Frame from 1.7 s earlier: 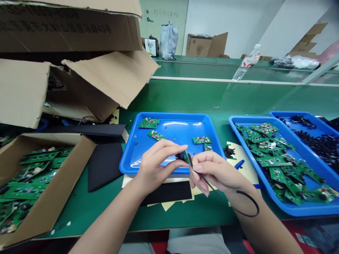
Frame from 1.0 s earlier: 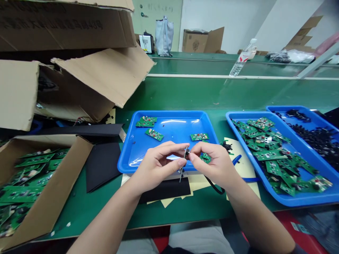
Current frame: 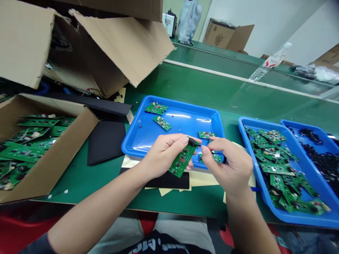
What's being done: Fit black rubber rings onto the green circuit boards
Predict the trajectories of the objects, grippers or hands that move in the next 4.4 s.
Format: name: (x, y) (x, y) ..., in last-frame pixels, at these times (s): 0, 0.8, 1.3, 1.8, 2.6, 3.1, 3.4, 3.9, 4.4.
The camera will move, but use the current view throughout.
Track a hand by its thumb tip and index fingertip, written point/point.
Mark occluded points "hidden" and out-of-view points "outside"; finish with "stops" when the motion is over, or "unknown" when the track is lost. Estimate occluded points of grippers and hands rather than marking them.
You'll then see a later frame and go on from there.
green circuit board: (183, 158) (183, 162) (184, 154) (191, 150) (188, 145) (188, 148) (183, 135) (187, 140) (185, 140)
black rubber strip: (204, 146) (209, 149) (215, 144) (210, 140) (205, 120) (214, 127) (208, 125) (211, 140) (210, 185)
left hand: (195, 140)/(203, 143) (200, 147)/(192, 168) (196, 141)/(199, 152) (200, 157)/(213, 145) (198, 157)/(206, 137) (198, 157)/(206, 141) (190, 143)/(194, 128) (191, 147)/(197, 140) (192, 150)/(189, 136)
right hand: (205, 147)/(206, 158) (208, 145)/(203, 150) (228, 145)/(259, 125) (205, 151)/(203, 152) (209, 151)/(210, 147) (205, 153)/(201, 154) (215, 151)/(208, 151) (216, 158)/(212, 156) (287, 139)/(253, 147)

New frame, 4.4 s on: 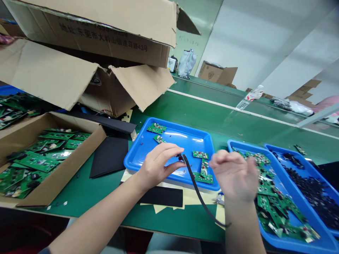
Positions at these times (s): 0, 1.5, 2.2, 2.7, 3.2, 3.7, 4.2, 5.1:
green circuit board: (181, 157) (185, 160) (186, 162) (185, 161) (185, 158) (184, 157) (187, 158) hidden
black rubber strip: (199, 195) (192, 178) (202, 186) (200, 183) (199, 181) (199, 164) (200, 160) (285, 173)
left hand: (186, 165)/(184, 153) (186, 164)/(187, 156) (184, 162)/(187, 157) (182, 160)/(186, 158) (185, 161)/(187, 154) (186, 163)/(189, 151) (186, 161)/(196, 152) (183, 154)/(189, 145)
right hand: (251, 159)/(228, 163) (192, 164)/(190, 152) (187, 163)/(184, 160) (185, 163)/(186, 165) (185, 160)/(186, 163) (191, 162)/(194, 149) (193, 160)/(192, 144) (274, 167)/(275, 164)

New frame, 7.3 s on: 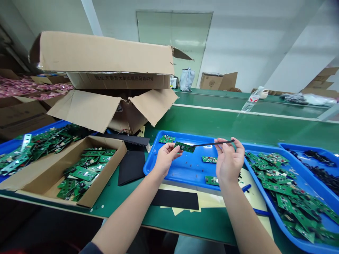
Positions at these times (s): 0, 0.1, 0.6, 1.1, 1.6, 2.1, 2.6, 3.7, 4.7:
black rubber strip: (213, 143) (214, 144) (203, 161) (194, 157) (196, 161) (185, 174) (183, 180) (197, 160) (205, 185)
green circuit board: (185, 147) (186, 148) (189, 148) (186, 157) (174, 151) (176, 155) (177, 158) (180, 161) (182, 164)
left hand: (183, 147)/(176, 148) (184, 148)/(176, 149) (185, 147)/(179, 150) (189, 163)/(188, 161) (183, 148)/(182, 149) (189, 156)/(183, 159) (190, 160)/(184, 163) (191, 158)/(191, 161) (189, 159)/(188, 165)
right hand: (223, 144)/(232, 141) (227, 144)/(236, 141) (193, 151)/(201, 145) (185, 161)/(188, 151) (192, 155)/(190, 147) (190, 159)/(185, 154) (198, 157)/(188, 157) (198, 161)/(200, 167) (191, 162)/(192, 169)

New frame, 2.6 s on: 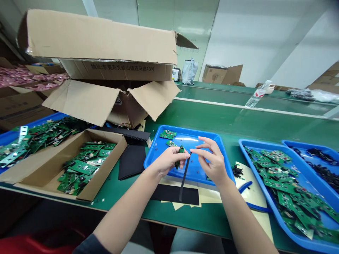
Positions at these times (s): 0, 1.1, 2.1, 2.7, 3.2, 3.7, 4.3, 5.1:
black rubber strip: (184, 176) (199, 156) (206, 181) (207, 182) (208, 182) (204, 180) (204, 164) (199, 151)
green circuit board: (180, 156) (183, 159) (184, 162) (184, 161) (184, 162) (185, 161) (187, 161) (185, 155)
left hand: (192, 156)/(186, 159) (193, 154)/(192, 157) (191, 154)/(189, 160) (192, 153)/(189, 160) (192, 155)/(190, 160) (191, 153)/(189, 161) (193, 150)/(189, 162) (188, 144)/(189, 156)
right hand: (200, 153)/(190, 153) (200, 157)/(201, 163) (193, 157)/(193, 164) (193, 158)/(194, 165) (193, 158)/(194, 164) (194, 157)/(194, 164) (196, 154)/(195, 159) (204, 151)/(202, 148)

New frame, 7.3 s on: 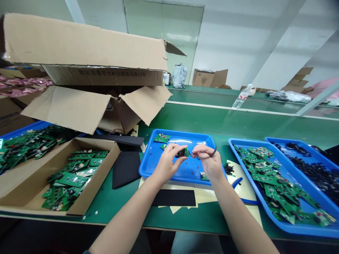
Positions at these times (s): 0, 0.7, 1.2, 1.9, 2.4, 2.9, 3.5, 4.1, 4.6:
black rubber strip: (205, 156) (205, 173) (206, 169) (204, 177) (201, 175) (197, 174) (197, 168) (204, 155) (194, 145)
green circuit board: (183, 152) (183, 153) (184, 155) (186, 159) (187, 161) (187, 160) (185, 160) (184, 160) (187, 156)
left hand: (186, 157)/(188, 148) (185, 156)/(188, 147) (187, 158)/(188, 149) (191, 160)/(191, 156) (190, 155)/(193, 153) (189, 153)/(195, 153) (188, 152)/(192, 156) (189, 156)/(194, 163) (190, 162)/(191, 151)
right hand: (197, 151)/(193, 155) (190, 155)/(191, 164) (189, 155)/(193, 166) (187, 157)/(190, 161) (189, 155)/(189, 158) (193, 156)/(191, 156) (196, 152)/(193, 154) (198, 150)/(194, 148) (195, 153)/(196, 155)

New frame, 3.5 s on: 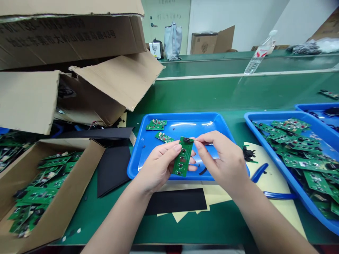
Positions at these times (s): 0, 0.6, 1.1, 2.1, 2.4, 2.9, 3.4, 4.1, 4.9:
black rubber strip: (203, 169) (212, 146) (195, 132) (196, 129) (200, 134) (211, 160) (208, 173) (207, 171) (194, 120)
green circuit board: (183, 157) (181, 158) (185, 149) (183, 147) (183, 147) (180, 145) (180, 146) (186, 151) (182, 150)
left hand: (186, 145)/(195, 148) (188, 153)/(197, 159) (191, 159)/(191, 142) (190, 156)/(191, 140) (190, 156)/(190, 140) (187, 152)/(188, 138) (186, 152)/(188, 139) (192, 160)/(192, 142) (188, 150)/(187, 135)
right hand: (200, 142)/(195, 147) (203, 140)/(196, 137) (198, 144)/(199, 147) (196, 147)/(195, 150) (196, 149)/(192, 147) (197, 137)/(196, 152) (192, 154)/(197, 160) (190, 155)/(197, 160) (194, 141)/(204, 123)

